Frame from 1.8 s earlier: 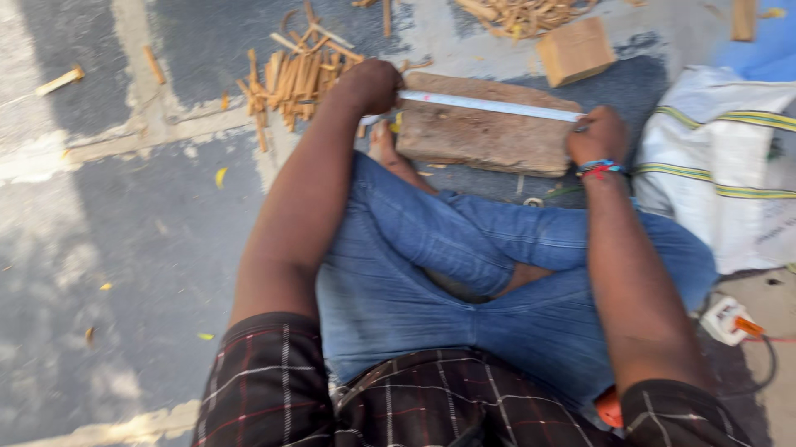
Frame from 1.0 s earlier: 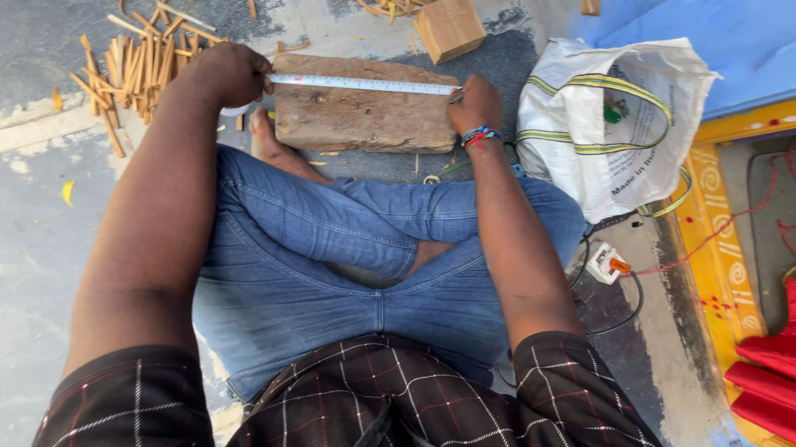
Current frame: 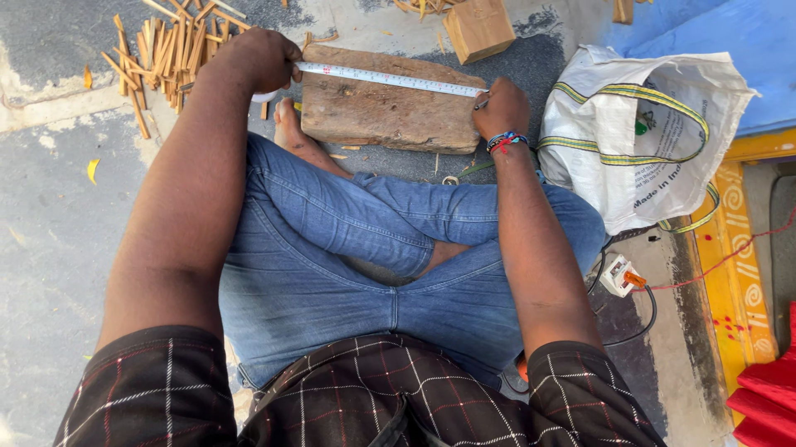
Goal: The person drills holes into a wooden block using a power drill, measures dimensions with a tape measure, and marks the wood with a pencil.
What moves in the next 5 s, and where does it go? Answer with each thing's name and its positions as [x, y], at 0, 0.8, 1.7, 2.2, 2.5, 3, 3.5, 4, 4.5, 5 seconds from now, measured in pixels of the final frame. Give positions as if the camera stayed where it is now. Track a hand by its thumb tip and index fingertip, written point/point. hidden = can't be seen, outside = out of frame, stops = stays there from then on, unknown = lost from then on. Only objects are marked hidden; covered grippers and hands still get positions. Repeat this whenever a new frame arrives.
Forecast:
weathered wooden block: [391, 101] [391, 101] [391, 101] [391, 101] [391, 101] [391, 101] [355, 106] [365, 107] [357, 105] [365, 110]
blue and white tape measure: [378, 77] [377, 76] [369, 79] [370, 72] [369, 73] [355, 50] [318, 84] [281, 118] [286, 121] [289, 124]
pencil: hidden hidden hidden hidden hidden hidden [411, 129] [349, 127] [353, 134] [356, 137]
left hand: [289, 75]/[298, 69] [284, 80]/[297, 66] [275, 86]/[295, 66] [272, 75]/[294, 58] [274, 77]/[292, 57] [292, 71]/[287, 66] [317, 84]/[291, 64] [309, 113]/[290, 97] [312, 118]/[293, 103] [316, 118]/[294, 106]
right hand: [480, 95]/[492, 98] [481, 94]/[491, 96] [479, 91]/[489, 95] [480, 89]/[490, 91] [479, 89]/[490, 89] [493, 59]/[500, 56] [385, 109]/[379, 105] [315, 123]/[315, 119] [328, 129]/[327, 127] [332, 131]/[332, 131]

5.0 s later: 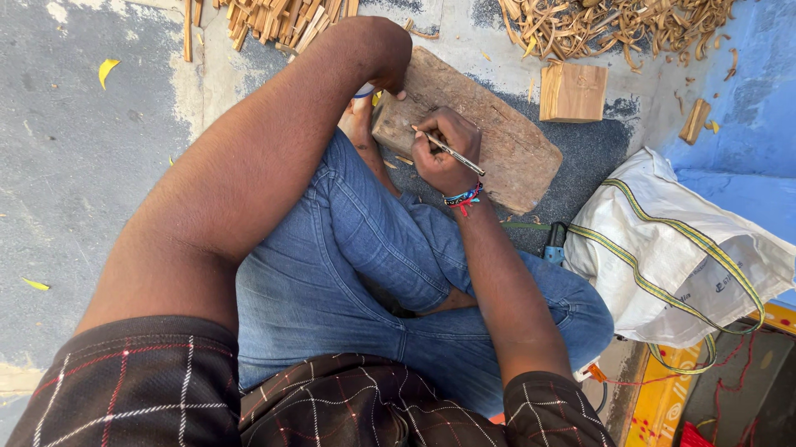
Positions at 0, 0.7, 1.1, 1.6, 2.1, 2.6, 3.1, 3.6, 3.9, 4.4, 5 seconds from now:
blue and white tape measure: [363, 91] [364, 89] [362, 89] [363, 90] [362, 82] [363, 85] [363, 80] [365, 82] [366, 81] [359, 73] [353, 69]
pencil: [449, 150] [466, 120] [464, 92] [463, 92] [468, 98] [465, 98] [469, 97] [471, 99] [472, 100] [474, 98] [434, 158]
left hand: [397, 99]/[377, 73] [397, 100]/[377, 74] [395, 101]/[376, 75] [395, 102]/[373, 79] [399, 100]/[379, 77] [396, 101]/[375, 82] [398, 96]/[376, 75] [397, 97]/[373, 78] [399, 98]/[375, 79] [396, 88]/[376, 61] [388, 83]/[373, 59]
right hand: [425, 131]/[428, 132] [441, 94]/[439, 101] [433, 71]/[432, 74] [436, 72]/[437, 76] [444, 76]/[445, 83] [444, 76]/[444, 81] [446, 81]/[448, 85] [451, 80]/[450, 83] [453, 81]/[453, 86] [453, 71]/[455, 74] [441, 129]/[424, 99]

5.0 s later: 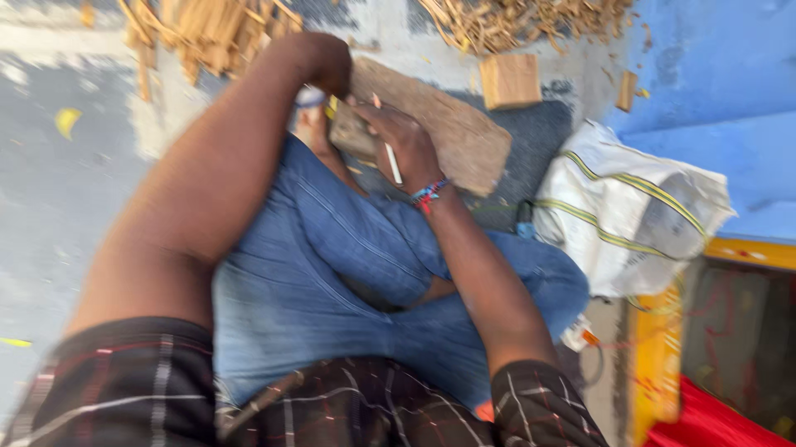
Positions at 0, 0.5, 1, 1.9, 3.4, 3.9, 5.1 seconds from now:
weathered wooden block: [425, 124] [431, 114] [452, 93] [458, 98] [427, 98] [430, 95] [451, 104]
blue and white tape measure: [310, 97] [307, 90] [325, 107] hidden [301, 76] hidden [403, 95]
pencil: [391, 156] hidden hidden [534, 141] [523, 104] [503, 111] hidden
left hand: [344, 103]/[327, 85] [374, 76]/[335, 67] [385, 72]/[346, 77] [380, 80]/[357, 69] [370, 32]/[328, 53] [395, 28]/[357, 6] [430, 99]/[427, 45]
right hand: [391, 130]/[367, 105] [508, 119]/[515, 138] [545, 106]/[534, 133] [524, 134]/[535, 132] [519, 97]/[520, 112] [508, 102]/[526, 84] [485, 107]/[493, 101]

